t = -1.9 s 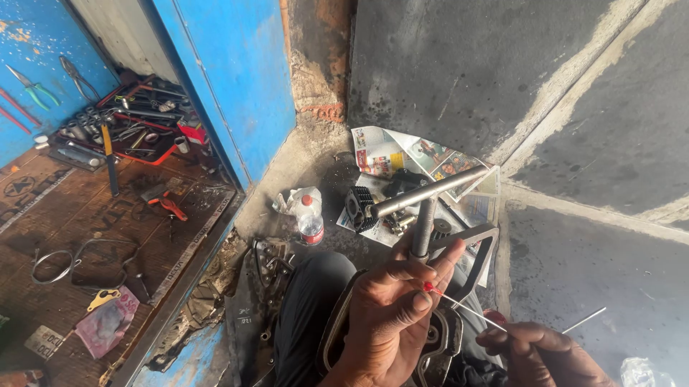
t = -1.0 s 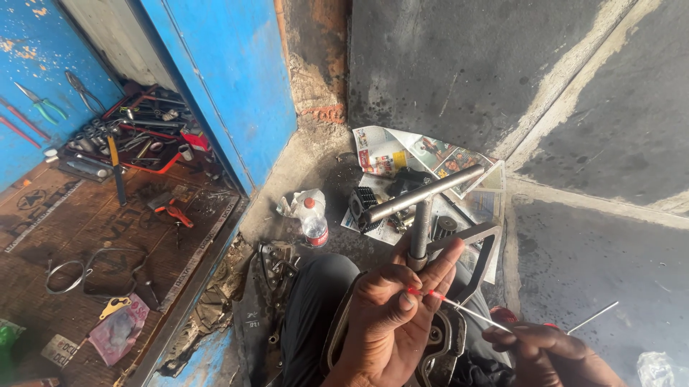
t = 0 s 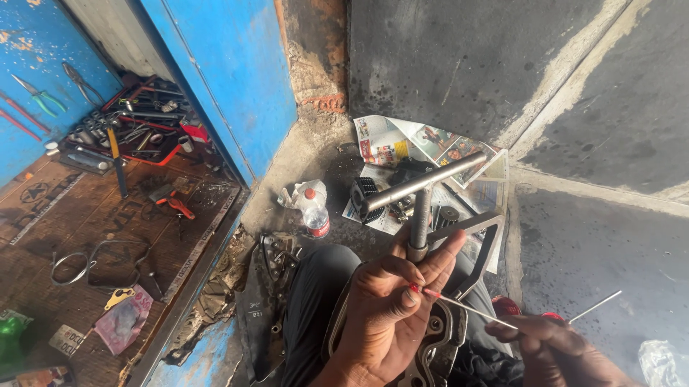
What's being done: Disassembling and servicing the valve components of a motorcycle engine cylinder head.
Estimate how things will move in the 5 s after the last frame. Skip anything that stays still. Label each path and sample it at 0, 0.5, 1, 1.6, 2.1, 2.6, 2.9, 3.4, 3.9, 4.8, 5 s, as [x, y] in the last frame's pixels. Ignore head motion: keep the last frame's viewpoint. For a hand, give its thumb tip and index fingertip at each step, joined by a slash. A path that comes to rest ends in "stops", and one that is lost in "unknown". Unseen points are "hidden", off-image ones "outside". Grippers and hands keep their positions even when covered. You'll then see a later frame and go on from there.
T-handle valve spring compressor: [421, 223] [424, 227] [410, 225] [403, 224] [404, 223] [404, 222] [408, 223] [423, 227] [424, 228] [428, 224] [428, 224]
motorcycle cylinder head: [433, 335] [436, 345] [406, 360] [398, 355] [401, 359] [401, 359] [409, 364] [439, 337] stops
thin metal strip: [490, 317] [474, 316] [460, 327] [458, 322] [472, 328] [467, 338] [487, 339] [502, 312] [489, 310] [481, 306] [481, 306]
small valve keeper: [415, 287] [420, 293] [395, 274] [388, 268] [388, 265] [389, 266] [392, 269] [404, 278] stops
small valve keeper: hidden hidden hidden [387, 308] [397, 308] [398, 308] [401, 310] [415, 319] [418, 320] [423, 316] [423, 316]
left hand: [416, 292]/[413, 283] [426, 301]/[421, 290] [395, 283]/[399, 279] [385, 281]/[392, 273] [387, 277]/[392, 269] [387, 280]/[391, 272] [393, 283]/[397, 275] [408, 280]/[411, 278] [406, 282]/[411, 276] [408, 280]/[408, 270] [411, 280]/[407, 269]
right hand: [537, 321]/[530, 322] [512, 326]/[499, 325] [513, 357]/[496, 338] [510, 355]/[501, 332] [550, 370]/[537, 352] [517, 349]/[522, 356] [537, 353]/[528, 344] [551, 308]/[544, 323] [557, 332]/[548, 319] [520, 315]/[517, 323] [519, 314]/[515, 322]

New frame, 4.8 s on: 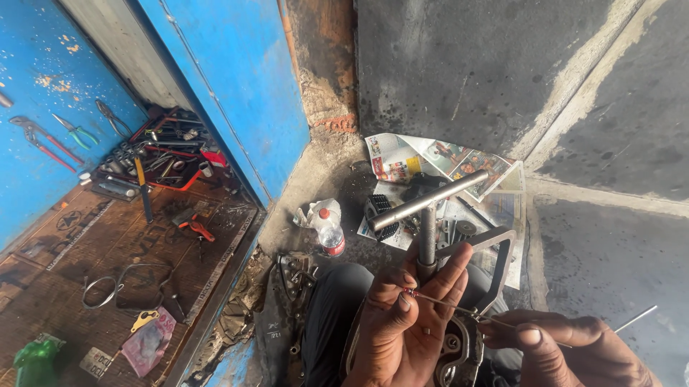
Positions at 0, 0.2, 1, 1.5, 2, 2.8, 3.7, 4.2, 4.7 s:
T-handle valve spring compressor: [427, 239] [428, 239] [429, 239] [429, 242] [427, 241] [430, 240] [422, 238] [436, 233] [453, 245]
motorcycle cylinder head: [447, 353] [448, 353] [448, 354] [448, 358] [448, 355] [450, 353] [441, 354] [435, 354] [463, 317]
thin metal strip: [490, 319] [491, 320] [492, 320] [494, 331] [483, 324] [494, 319] [529, 354] [546, 371] [521, 351]
small valve keeper: [409, 291] [409, 292] [412, 292] [414, 294] [415, 294] [413, 292] [457, 334] [474, 350] [454, 335]
left hand: [410, 296]/[410, 285] [413, 296]/[409, 284] [413, 297]/[415, 280] [413, 297]/[412, 287] [419, 300]/[416, 289] [415, 298]/[412, 286] [378, 275]/[406, 258] [408, 258]/[425, 226] [456, 284]/[452, 272]
right hand: [531, 328]/[528, 337] [529, 327]/[526, 336] [536, 325]/[535, 335] [546, 345]/[530, 349] [524, 353]/[510, 351] [541, 323]/[540, 334] [571, 334]/[567, 351] [585, 376]/[579, 383] [558, 353]/[558, 357]

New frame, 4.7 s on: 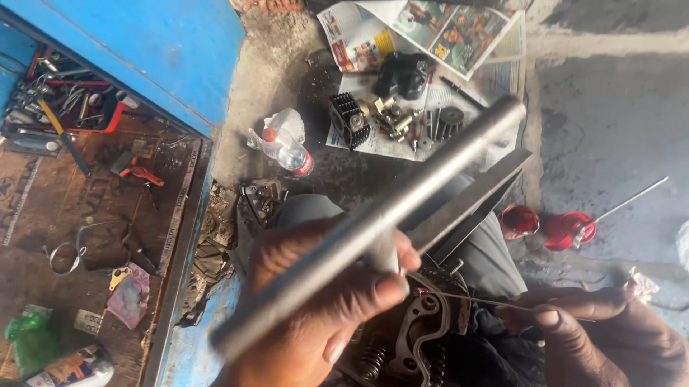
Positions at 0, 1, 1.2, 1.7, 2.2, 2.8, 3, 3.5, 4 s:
T-handle valve spring compressor: [393, 215] [397, 253] [399, 253] [391, 253] [393, 260] [398, 261] [394, 259] [384, 259] [382, 277]
motorcycle cylinder head: [404, 339] [401, 319] [401, 321] [394, 326] [390, 334] [390, 341] [395, 340] [397, 341] [438, 325]
thin metal strip: [501, 304] [490, 310] [489, 311] [492, 316] [474, 323] [468, 337] [472, 324] [484, 325] [666, 316]
left hand: [395, 285]/[393, 257] [382, 299]/[390, 274] [393, 304]/[394, 282] [383, 305]/[389, 267] [382, 293]/[393, 266] [391, 305]/[398, 266] [386, 303]/[396, 268] [380, 303]/[389, 271] [391, 319]/[394, 291]
right hand: [547, 306]/[547, 311] [532, 313]/[539, 323] [529, 311]/[539, 315] [545, 347]/[526, 330] [501, 337]/[516, 321] [469, 349]/[495, 339] [462, 325]/[476, 318] [492, 338]/[466, 328] [663, 328]/[653, 314]

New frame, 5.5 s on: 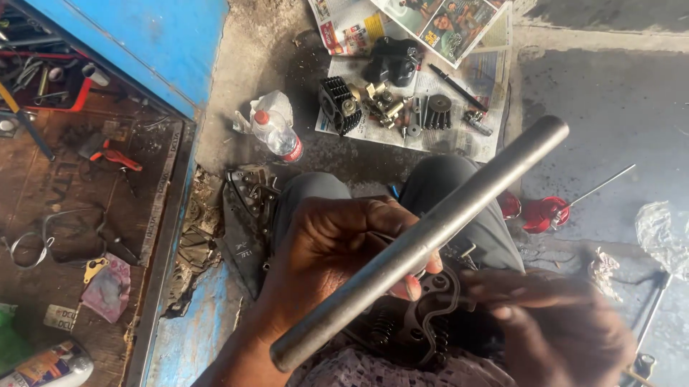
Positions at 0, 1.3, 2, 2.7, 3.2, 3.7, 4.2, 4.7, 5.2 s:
T-handle valve spring compressor: [422, 239] [438, 242] [438, 244] [441, 254] [444, 258] [463, 273] [455, 254] [471, 263] [470, 267]
motorcycle cylinder head: [412, 317] [447, 294] [448, 296] [454, 290] [460, 288] [476, 296] stops
thin metal strip: hidden [514, 338] [512, 335] [513, 337] [520, 322] [525, 309] [525, 309] [517, 309] [517, 308]
left hand: [410, 254]/[421, 239] [432, 285]/[432, 261] [429, 286]/[429, 261] [433, 296]/[434, 268] [432, 297]/[433, 275] [435, 311]/[436, 288] [437, 290]/[439, 275] [443, 302]/[447, 283] [441, 306]/[446, 284]
right hand: [501, 298]/[509, 302] [452, 309]/[473, 302] [454, 297]/[480, 300] [456, 304]/[481, 303] [463, 301]/[486, 305] [471, 283]/[495, 281] [478, 293]/[497, 292] [471, 294]/[493, 295] [472, 291]/[494, 293]

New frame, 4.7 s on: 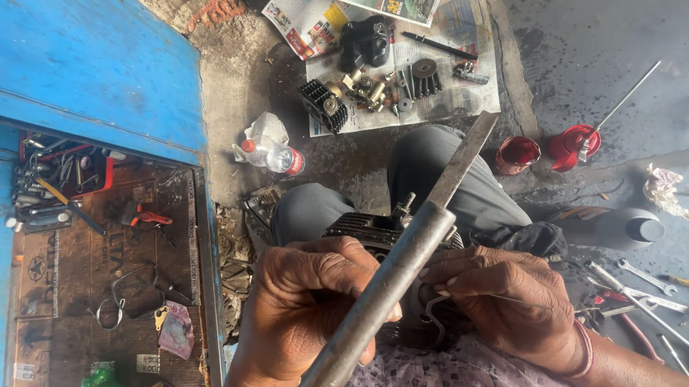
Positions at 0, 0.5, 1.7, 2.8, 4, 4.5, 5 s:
T-handle valve spring compressor: [401, 269] [404, 272] [411, 260] [381, 252] [383, 249] [377, 234] [386, 236]
motorcycle cylinder head: [411, 299] [414, 300] [459, 326] [433, 304] [433, 301] [444, 294] [455, 317]
thin metal strip: [490, 295] [491, 293] [497, 208] [479, 247] [469, 258] [441, 252] [545, 202]
left hand: [379, 314]/[376, 296] [383, 318]/[379, 296] [404, 331]/[382, 286] [321, 334]/[347, 325] [340, 350]/[349, 330] [325, 326]/[312, 291] [247, 318]/[266, 257]
right hand: [445, 288]/[459, 287] [445, 284]/[461, 283] [483, 214]/[487, 212] [457, 268]/[463, 267] [448, 273]/[452, 268] [452, 246]/[453, 241] [543, 217]/[537, 203]

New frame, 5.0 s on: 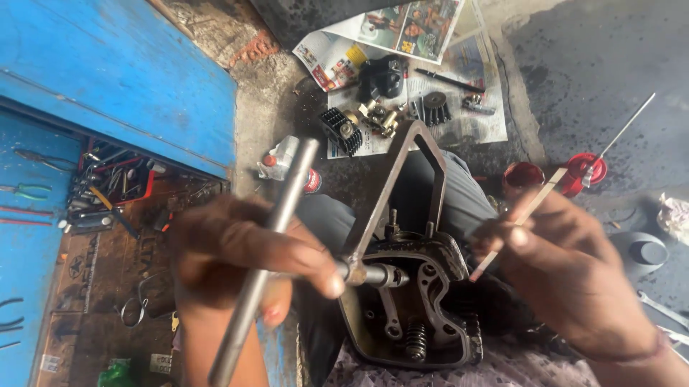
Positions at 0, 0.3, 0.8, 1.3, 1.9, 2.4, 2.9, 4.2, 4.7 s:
T-handle valve spring compressor: [360, 239] [372, 252] [347, 358] [301, 185] [327, 252] [335, 213] [325, 246] [302, 253] [274, 266]
motorcycle cylinder head: [407, 301] [403, 315] [414, 377] [368, 268] [422, 243] [417, 238] [419, 227] [432, 230] [341, 323]
thin metal strip: [518, 224] [560, 262] [555, 263] [486, 229] [475, 184] [449, 174] [458, 153] [450, 147] [465, 324]
small valve keeper: hidden hidden hidden hidden hidden hidden hidden [327, 359] [310, 374]
left hand: [255, 296]/[270, 247] [333, 292]/[363, 263] [368, 281]/[344, 261] [308, 238]/[257, 242] [331, 288]/[270, 314] [358, 235]/[289, 279] [337, 264]/[276, 287] [224, 299]/[314, 231] [192, 321]/[282, 243]
right hand: [515, 236]/[512, 224] [564, 267]/[548, 260] [552, 281]/[535, 270] [483, 236]/[472, 230] [489, 144]/[474, 164] [444, 164]/[437, 172] [452, 155]/[447, 163] [449, 145]/[441, 154] [481, 325]/[483, 318]

